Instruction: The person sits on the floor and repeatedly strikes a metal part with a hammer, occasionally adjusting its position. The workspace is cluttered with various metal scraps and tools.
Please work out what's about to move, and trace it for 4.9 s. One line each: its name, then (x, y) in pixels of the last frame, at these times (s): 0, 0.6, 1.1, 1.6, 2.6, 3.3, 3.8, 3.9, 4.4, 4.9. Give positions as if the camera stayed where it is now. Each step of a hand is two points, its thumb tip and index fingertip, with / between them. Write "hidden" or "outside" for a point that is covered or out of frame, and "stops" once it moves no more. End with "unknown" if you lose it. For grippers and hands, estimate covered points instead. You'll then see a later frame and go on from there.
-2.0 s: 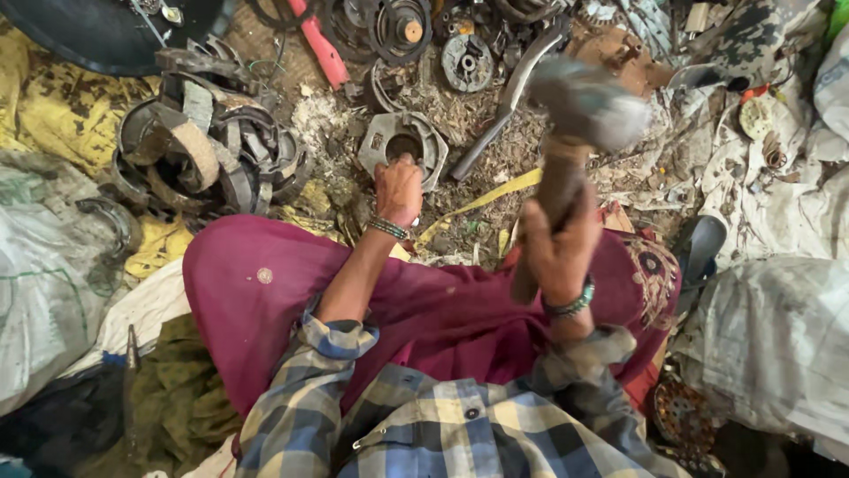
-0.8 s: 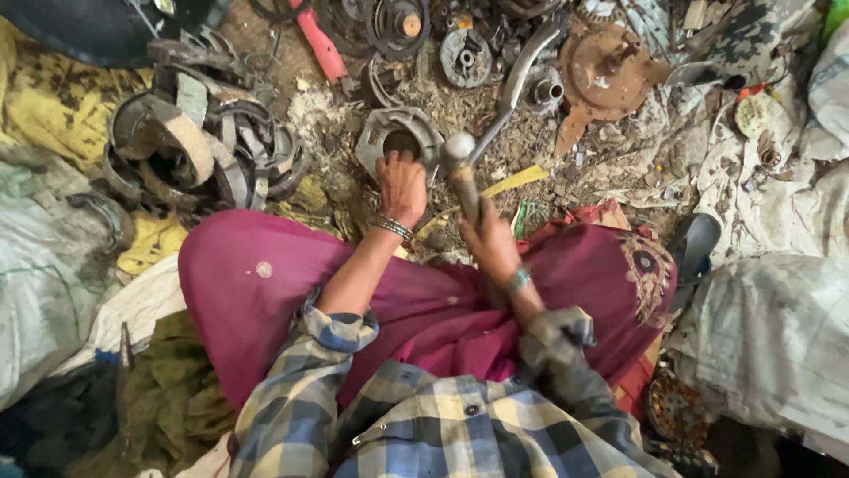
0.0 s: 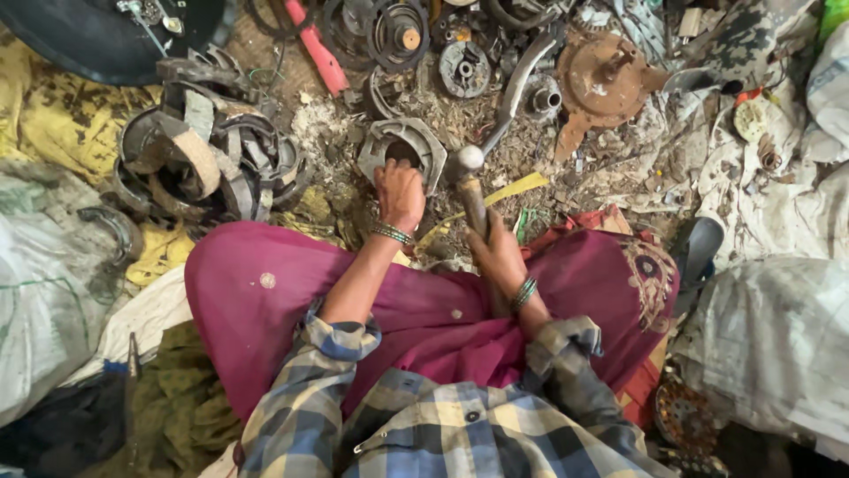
hammer with wooden handle: (472, 197) (558, 209) (544, 212) (538, 217) stops
curved machete blade: (511, 102) (511, 102) (511, 102) (508, 104) (520, 112) (438, 135) (395, 180) (404, 178) (399, 156) (405, 173)
curved brake shoe with tan lining: (407, 142) (415, 140) (400, 132) (415, 141) (396, 192) (348, 156) (353, 157) (354, 156) (349, 148) (357, 151)
left hand: (417, 178)/(418, 182) (426, 154)/(413, 133) (389, 143)/(383, 114) (390, 139)/(403, 119) (397, 214)/(379, 192) (324, 147)/(327, 166) (329, 139)/(331, 164) stops
right hand: (468, 229)/(486, 205) (564, 192)/(560, 194) (527, 185)/(558, 165) (456, 177)/(466, 160) (501, 160)/(498, 167) (447, 215)/(453, 209) (411, 240)/(415, 227) (418, 236)/(415, 223) (410, 232)/(423, 209) (416, 228)/(427, 202)

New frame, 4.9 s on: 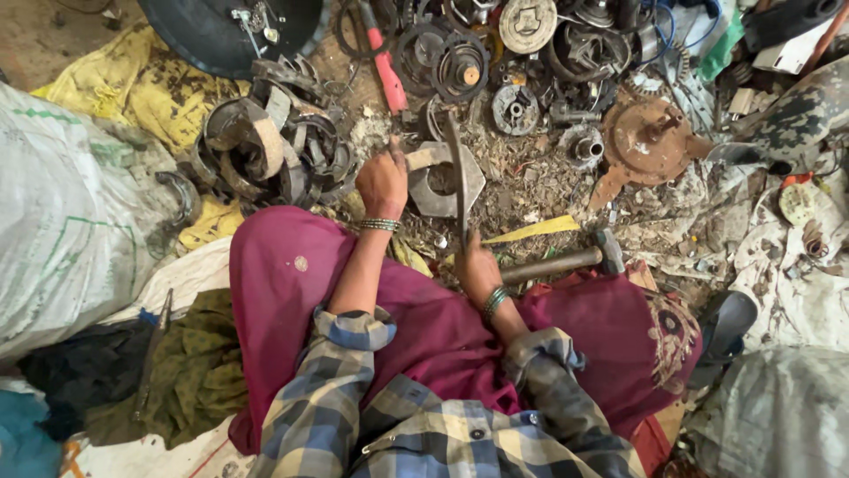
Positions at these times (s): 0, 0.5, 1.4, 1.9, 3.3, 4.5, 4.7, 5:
curved machete blade: (460, 186) (464, 187) (496, 161) (624, 195) (525, 152) (675, 218) (442, 167) (585, 151)
right hand: (456, 241)/(472, 220) (461, 243)/(475, 222) (462, 220)/(468, 214) (479, 217)/(500, 212) (485, 230)/(501, 222) (506, 228)/(515, 222) (466, 233)/(472, 222) (489, 227)/(505, 214)

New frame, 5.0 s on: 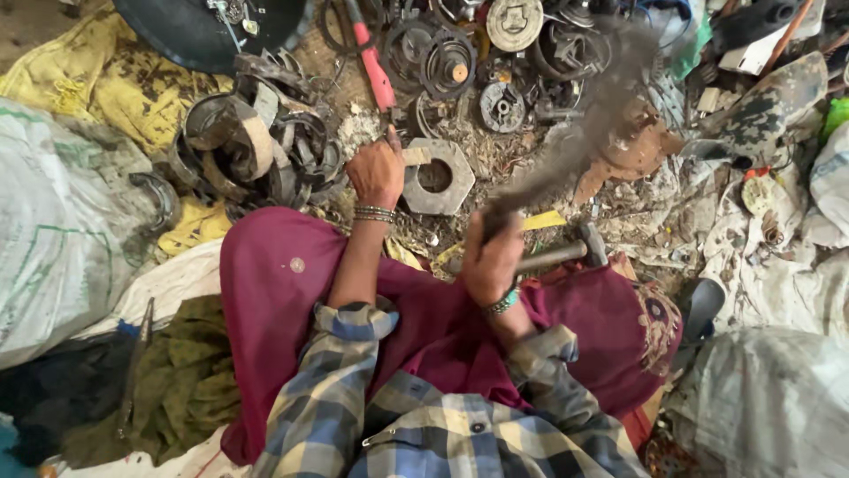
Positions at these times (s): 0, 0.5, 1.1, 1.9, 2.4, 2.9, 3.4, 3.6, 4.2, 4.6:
curved machete blade: (570, 153) (513, 136) (552, 144) (425, 157) (460, 147) (555, 151) (581, 164) (442, 152) (455, 180) (487, 202)
left hand: (394, 131)/(387, 159) (392, 132)/(387, 161) (393, 129)/(388, 159) (396, 133)/(389, 161) (398, 135)/(389, 164) (397, 135)/(390, 163) (396, 132)/(388, 160) (394, 131)/(387, 159) (380, 132)/(376, 162) (373, 134)/(378, 162)
right hand: (477, 228)/(494, 215) (472, 225)/(486, 214) (470, 226)/(485, 220) (444, 224)/(459, 214) (445, 213)/(454, 207) (465, 209)/(486, 198) (470, 203)/(488, 204) (442, 213)/(455, 207) (447, 242)/(464, 226) (468, 258)/(473, 249)

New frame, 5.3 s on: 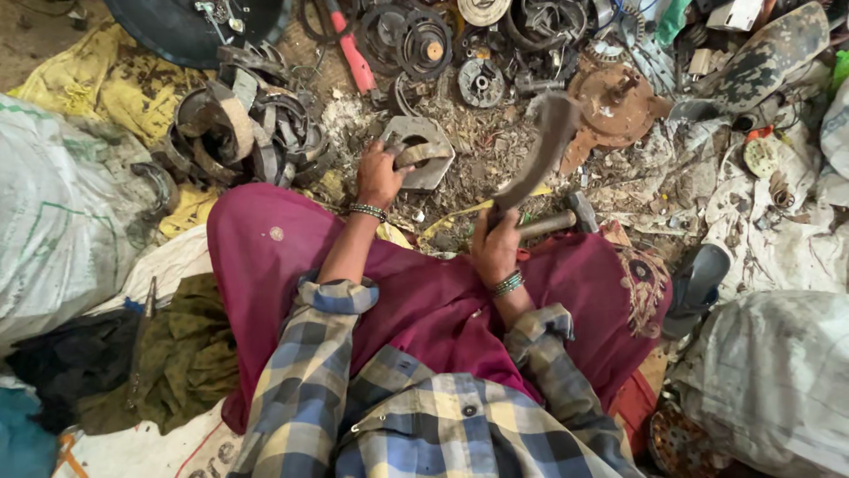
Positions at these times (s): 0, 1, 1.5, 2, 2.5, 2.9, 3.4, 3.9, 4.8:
curved machete blade: (541, 159) (556, 133) (534, 118) (498, 123) (474, 137) (451, 155) (450, 155) (462, 149) (542, 106)
right hand: (481, 215)/(497, 201) (487, 206)/(499, 199) (485, 200)/(502, 186) (470, 203)/(487, 189) (461, 213)/(476, 199) (459, 221)/(471, 211) (460, 211)/(472, 204) (464, 212)/(473, 207) (489, 192)/(503, 187)

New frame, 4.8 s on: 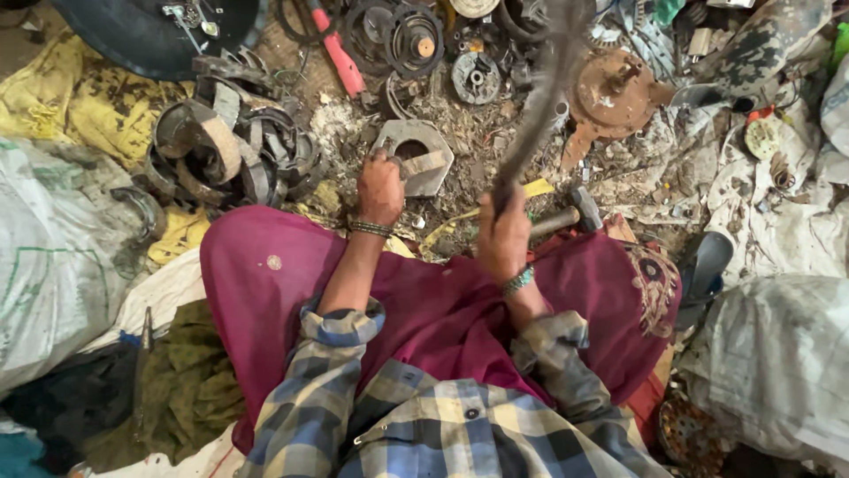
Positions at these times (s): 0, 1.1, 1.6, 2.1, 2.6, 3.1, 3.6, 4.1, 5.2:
curved machete blade: (539, 113) (553, 111) (496, 133) (490, 170) (475, 179) (480, 192) (477, 183) (484, 160) (485, 140)
curved brake shoe with tan lining: (421, 163) (422, 168) (420, 164) (419, 168) (421, 162) (395, 138) (389, 148) stops
left hand: (399, 180)/(396, 172) (403, 184)/(397, 172) (398, 174)/(398, 172) (397, 181)/(394, 172) (422, 176)/(404, 149) (371, 118)/(371, 137) (366, 115)/(367, 138) (369, 115)/(366, 146) (368, 120)/(364, 149)
right hand: (488, 204)/(502, 197) (493, 205)/(505, 196) (478, 223)/(493, 207) (476, 236)/(488, 226) (470, 236)/(478, 227) (473, 250)/(484, 236) (472, 246)/(476, 235) (454, 244)/(471, 219) (445, 216)/(449, 211)

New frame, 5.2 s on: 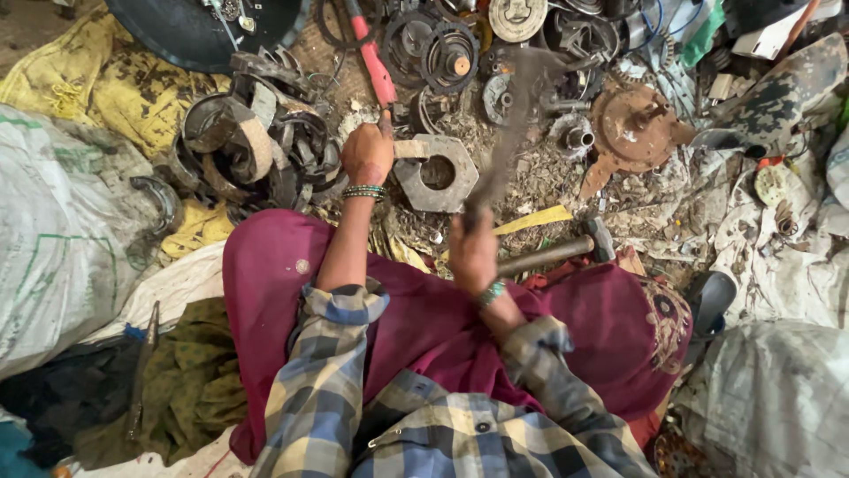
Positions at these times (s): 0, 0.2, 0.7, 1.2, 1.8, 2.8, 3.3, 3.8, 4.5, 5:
curved machete blade: (504, 149) (452, 169) (441, 156) (430, 153) (447, 166) (436, 166) (486, 148) (468, 133) (464, 153) (471, 152)
curved brake shoe with tan lining: (409, 149) (413, 151) (405, 148) (404, 153) (404, 143) (398, 143) (423, 150) (431, 155) stops
left hand: (387, 116)/(379, 144) (386, 112)/(377, 141) (391, 113)/(381, 141) (384, 114)/(378, 144) (380, 106)/(375, 135) (374, 111)/(369, 140) (405, 116)/(393, 145) (407, 117)/(403, 151) (409, 116)/(410, 152) (411, 114)/(415, 152)
right hand: (456, 221)/(460, 216) (447, 231)/(458, 218) (438, 217)/(449, 203) (438, 223)/(452, 209) (440, 236)/(453, 219) (444, 237)/(456, 226) (455, 232)/(470, 218) (454, 230)/(469, 218) (453, 221)/(469, 210) (456, 217)/(473, 202)

